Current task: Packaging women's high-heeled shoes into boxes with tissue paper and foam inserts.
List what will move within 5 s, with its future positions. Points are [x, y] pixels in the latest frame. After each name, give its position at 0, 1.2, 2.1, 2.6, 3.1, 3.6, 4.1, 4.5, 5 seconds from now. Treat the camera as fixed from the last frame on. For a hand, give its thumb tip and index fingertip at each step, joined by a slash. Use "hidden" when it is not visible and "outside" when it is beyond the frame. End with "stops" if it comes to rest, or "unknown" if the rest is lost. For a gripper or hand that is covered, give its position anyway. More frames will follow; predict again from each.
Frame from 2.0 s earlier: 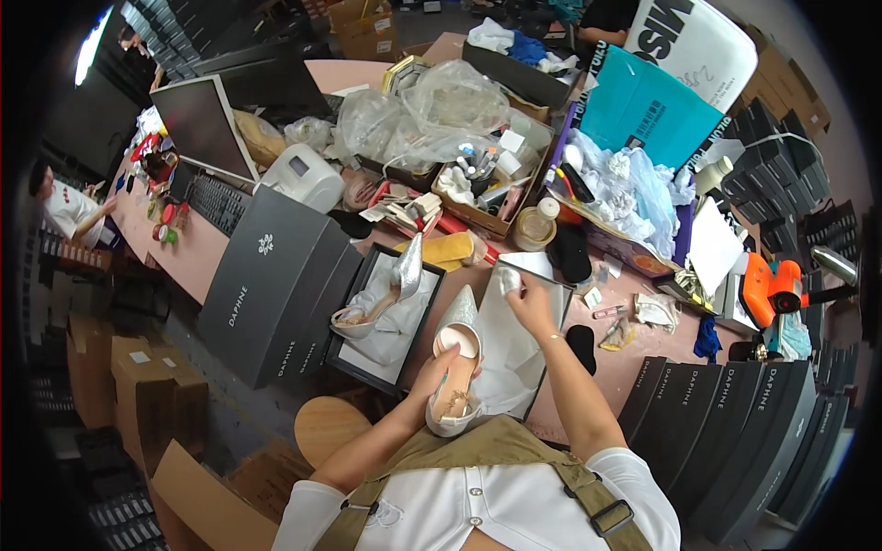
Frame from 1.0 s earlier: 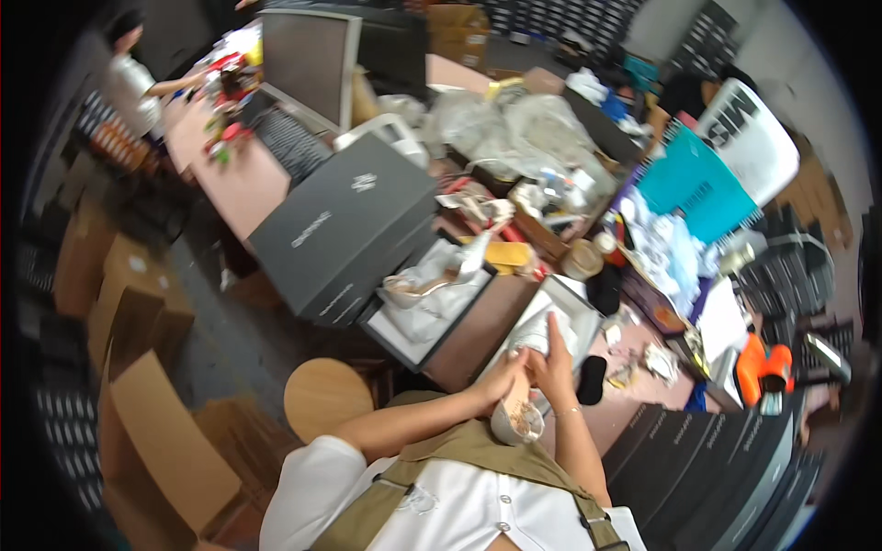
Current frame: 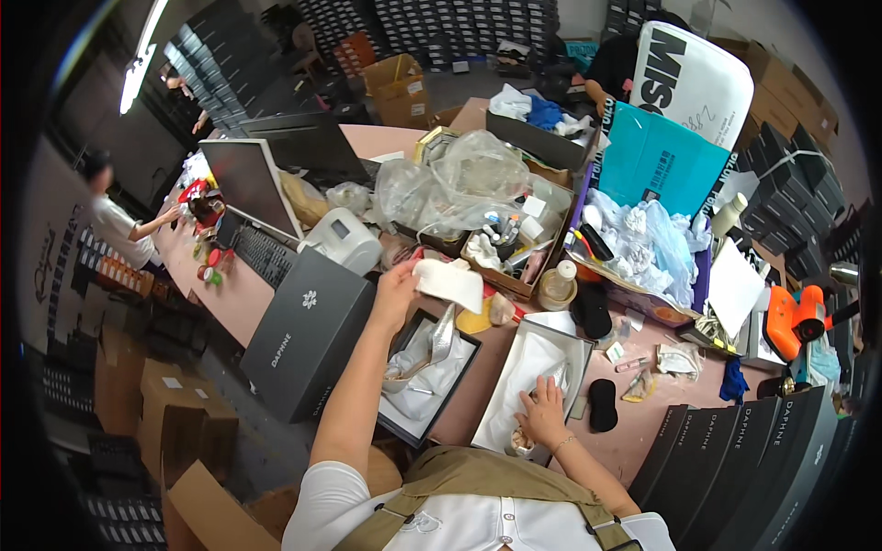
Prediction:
silver high-heeled shoe: [425, 355] [425, 355] [425, 355] [422, 346] [434, 370] [452, 368] [448, 365] [451, 366] [479, 415]
pale yellow rectangular rubber sheet: [449, 282] [154, 248] hidden hidden hidden hidden hidden hidden hidden
left hand: [417, 278]/[424, 266] [151, 279]/[150, 276] [153, 341]/[162, 328] [415, 374]/[412, 359] [431, 381]/[428, 363] [443, 371]/[427, 335] [443, 354]/[433, 327] [438, 382]/[454, 372] [474, 384]/[498, 389]
right hand: [516, 417]/[522, 393] [539, 406]/[554, 389] [555, 404]/[558, 390] [534, 401]/[538, 386] [540, 395]/[543, 380] [542, 391]/[543, 376] [541, 395]/[543, 380] [527, 424]/[516, 410] [555, 394]/[524, 399]

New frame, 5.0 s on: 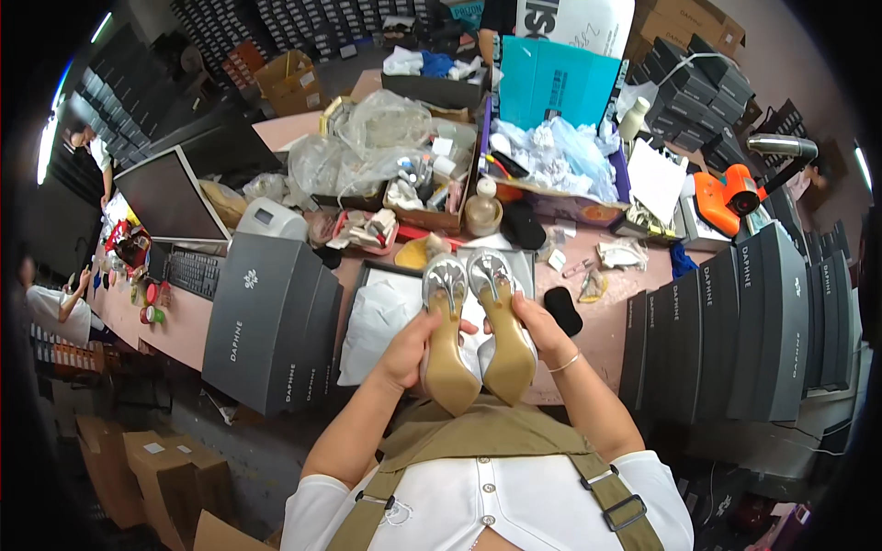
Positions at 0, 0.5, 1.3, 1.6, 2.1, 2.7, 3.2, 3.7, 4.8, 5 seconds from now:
silver high-heeled shoe: [502, 328] [500, 328] [504, 318] [481, 303] stops
silver high-heeled shoe: [448, 335] [448, 331] [432, 322] [437, 329] [497, 405] [461, 383] [426, 377] [435, 360] [428, 370] [417, 374]
left hand: [434, 304]/[458, 305] [430, 284]/[456, 293] [395, 277]/[419, 279] [387, 299]/[410, 288] [504, 376]/[515, 360] [442, 342]/[473, 335] [398, 334]/[438, 333] [410, 323]/[445, 322] [403, 328]/[437, 322] [386, 338]/[422, 325]
right hand: [514, 293]/[486, 310] [509, 283]/[479, 301] [501, 277]/[486, 285] [480, 345]/[464, 313] [543, 334]/[534, 324] [598, 296]/[600, 270] [554, 304]/[556, 292] [518, 294]/[520, 282] [425, 244]/[437, 239] [439, 245]/[436, 234]

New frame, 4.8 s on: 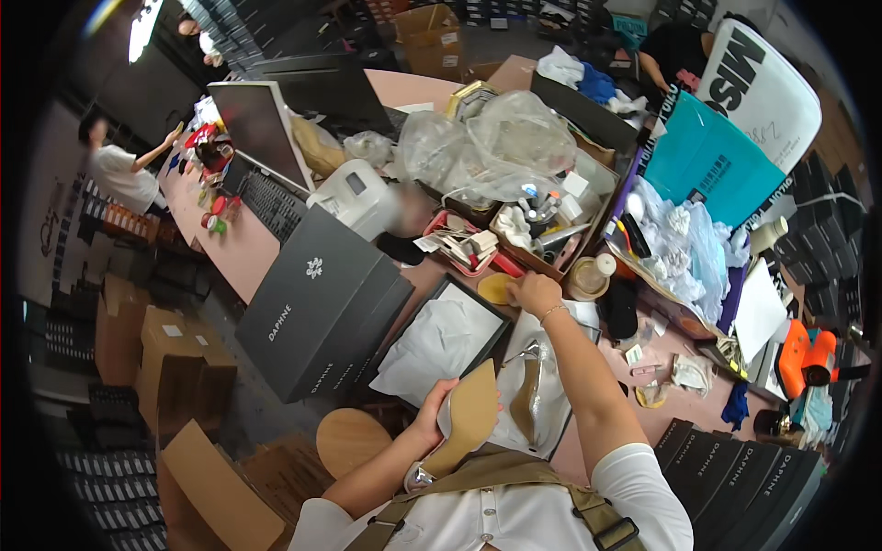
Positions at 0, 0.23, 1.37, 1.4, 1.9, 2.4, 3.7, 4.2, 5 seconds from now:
silver high-heeled shoe: [459, 424] [446, 425] [489, 436] [490, 438] [476, 442] [480, 435] [475, 417] [473, 408] [483, 434]
rounded yellow rubber cleaning pad: [500, 289] [501, 286] [543, 400] [544, 401] [541, 401] [538, 416] [658, 297] [640, 289] [487, 464]
left hand: [452, 377]/[489, 379] [431, 382]/[473, 378] [490, 385]/[514, 394] [495, 387]/[519, 395] [480, 390]/[508, 394] [476, 387]/[503, 386] [474, 372]/[509, 382] [465, 361]/[505, 368] [480, 396]/[515, 406]
right hand: [510, 281]/[524, 279] [525, 297]/[525, 283] [540, 407]/[546, 397] [544, 406]/[548, 399] [537, 414]/[548, 394] [519, 432]/[527, 402] [654, 286]/[675, 275] [634, 282]/[653, 266] [496, 459]/[507, 456]

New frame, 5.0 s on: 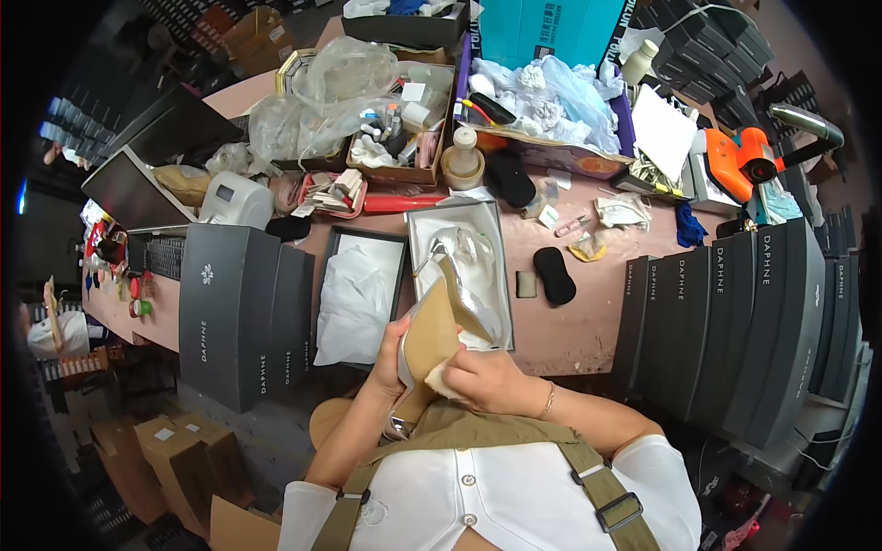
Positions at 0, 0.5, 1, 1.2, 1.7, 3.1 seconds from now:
silver high-heeled shoe: [469, 282] [469, 282] [469, 282] [469, 282] [469, 282] [397, 400]
silver high-heeled shoe: [425, 351] [416, 354] [413, 369] [413, 374] [415, 365] [341, 304]
rounded yellow rubber cleaning pad: [442, 379] [420, 366] [392, 292] [383, 312] [415, 310] [460, 401]
left hand: [400, 313]/[444, 311] [392, 318]/[433, 311] [375, 324]/[420, 315] [370, 330]/[409, 319] [381, 316]/[431, 315] [467, 309]/[488, 346]
right hand: [447, 369]/[456, 362] [423, 362]/[428, 356] [392, 313]/[402, 307] [385, 324]/[392, 312] [425, 389]/[430, 380] [463, 417]/[456, 399]

